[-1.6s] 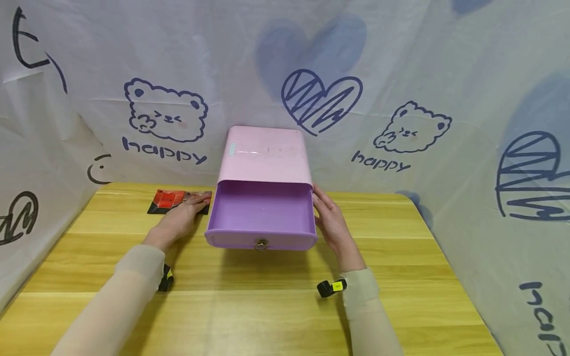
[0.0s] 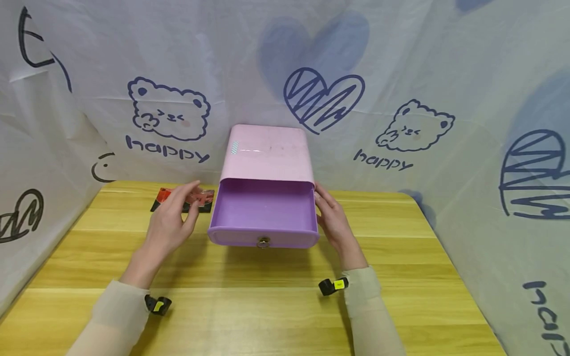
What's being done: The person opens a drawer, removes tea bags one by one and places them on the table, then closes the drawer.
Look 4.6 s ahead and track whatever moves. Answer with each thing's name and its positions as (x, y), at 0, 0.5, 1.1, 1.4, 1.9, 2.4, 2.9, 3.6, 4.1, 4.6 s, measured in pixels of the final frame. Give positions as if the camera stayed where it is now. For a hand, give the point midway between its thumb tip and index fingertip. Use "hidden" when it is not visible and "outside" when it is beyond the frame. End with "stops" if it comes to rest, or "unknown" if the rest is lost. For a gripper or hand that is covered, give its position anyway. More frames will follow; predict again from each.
left hand: (202, 192) (204, 199) (216, 215) (235, 227) (253, 239) (262, 243) stops

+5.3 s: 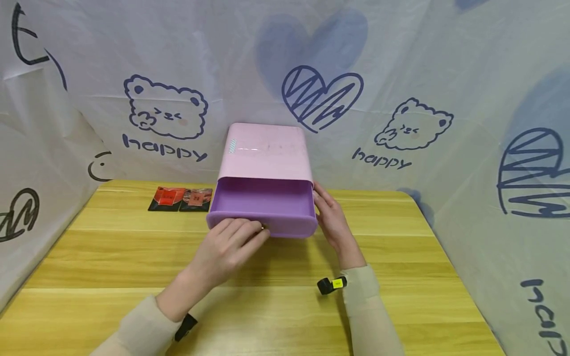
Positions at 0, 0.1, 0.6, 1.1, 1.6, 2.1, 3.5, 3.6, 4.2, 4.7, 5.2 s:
purple drawer with brass knob: (264, 209) (264, 208) (264, 202) (265, 196) (265, 190) stops
left hand: (262, 231) (263, 228) (264, 219) (265, 207) (267, 197) (267, 191) (268, 216) stops

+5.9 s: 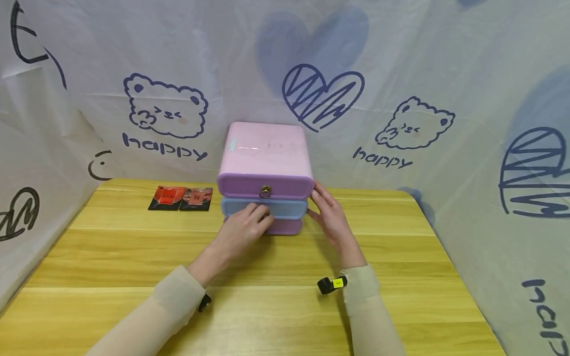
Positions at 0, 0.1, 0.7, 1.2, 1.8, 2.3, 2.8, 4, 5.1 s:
light blue drawer with brass knob: (265, 209) (265, 210) (265, 214) (264, 218) (263, 223) (265, 228) (266, 233) stops
left hand: (268, 217) (269, 218) (268, 224) (266, 230) (266, 239) (268, 250) (269, 260) (267, 261) (260, 216)

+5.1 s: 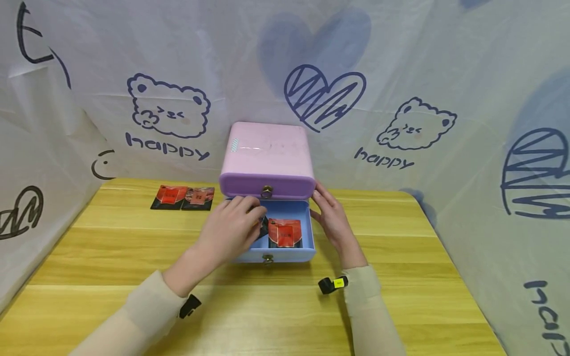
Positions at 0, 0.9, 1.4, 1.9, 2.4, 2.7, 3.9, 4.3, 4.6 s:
black tea bag with yellow label: (263, 226) (257, 225) (257, 224) (257, 224) (256, 223) (255, 219) (245, 214) (240, 212) (231, 210)
left hand: (262, 216) (262, 226) (260, 228) (258, 226) (255, 224) (256, 220) (245, 214) (238, 214) (233, 210)

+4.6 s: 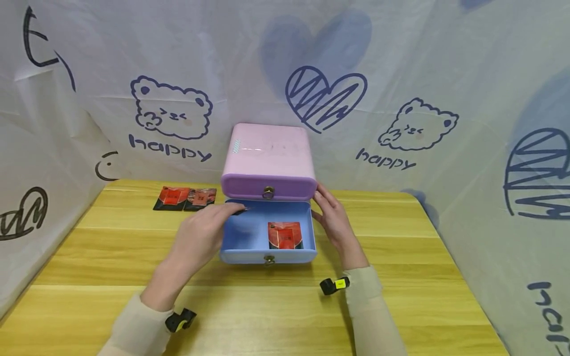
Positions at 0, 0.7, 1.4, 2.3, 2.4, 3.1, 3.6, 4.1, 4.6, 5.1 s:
black tea bag with yellow label: (232, 211) (215, 208) (196, 208) (179, 222) (178, 223) (175, 229) (169, 227) (164, 226) stops
left hand: (235, 210) (214, 206) (193, 212) (180, 222) (180, 223) (174, 224) (170, 225) (174, 230) stops

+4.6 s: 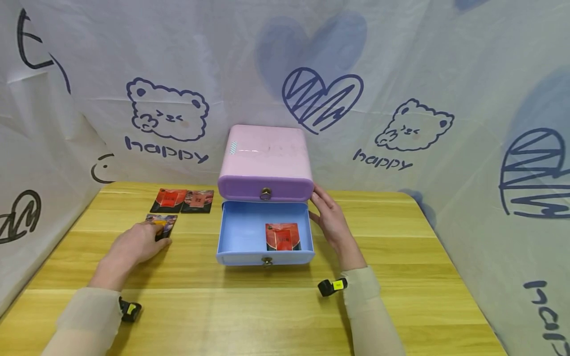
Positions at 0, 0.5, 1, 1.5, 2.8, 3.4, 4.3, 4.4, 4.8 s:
left hand: (173, 230) (171, 229) (170, 227) (173, 216) (221, 211) (258, 219) (282, 235) stops

